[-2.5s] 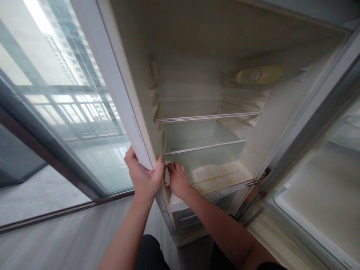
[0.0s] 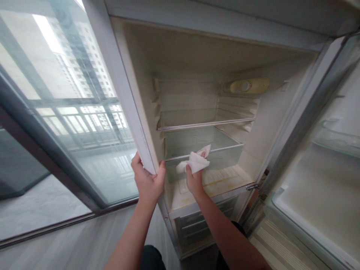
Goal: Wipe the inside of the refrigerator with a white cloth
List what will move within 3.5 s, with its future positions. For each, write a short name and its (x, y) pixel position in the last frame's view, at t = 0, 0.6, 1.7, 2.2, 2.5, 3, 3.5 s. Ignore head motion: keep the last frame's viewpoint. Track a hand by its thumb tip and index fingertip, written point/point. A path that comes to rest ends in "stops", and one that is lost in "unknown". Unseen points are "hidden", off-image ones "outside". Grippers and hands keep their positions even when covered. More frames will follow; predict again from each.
thin white wipe: (196, 161) (215, 166) (207, 176) (207, 175) (206, 176) (208, 182) (213, 208)
right hand: (188, 166)/(196, 153) (211, 167)/(213, 160) (204, 181)/(203, 175) (204, 180)/(202, 174) (204, 181)/(203, 174) (216, 181)/(208, 175) (214, 203)/(207, 199)

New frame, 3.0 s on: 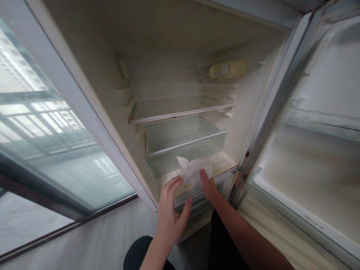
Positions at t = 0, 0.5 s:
thin white wipe: (194, 171) (199, 195)
left hand: (187, 195)/(183, 180) (190, 192)/(188, 196)
right hand: (201, 169)/(194, 164) (200, 191)/(194, 188)

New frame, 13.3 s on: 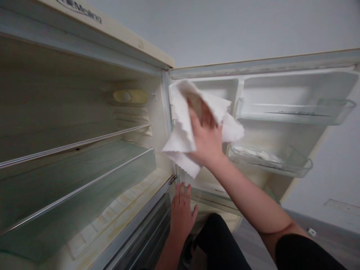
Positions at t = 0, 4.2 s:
white cloth with scalloped edges: (194, 126) (197, 107)
right hand: (174, 136)/(180, 108) (202, 111)/(195, 108)

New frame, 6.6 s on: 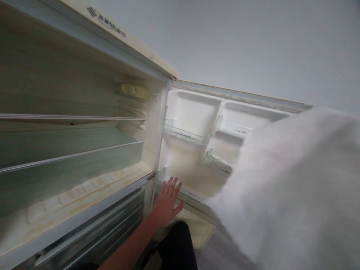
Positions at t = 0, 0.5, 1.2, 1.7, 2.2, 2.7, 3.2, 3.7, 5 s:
white cloth with scalloped edges: hidden hidden (255, 155) (245, 148) (255, 147) (261, 148) (250, 133) (238, 129) (258, 137)

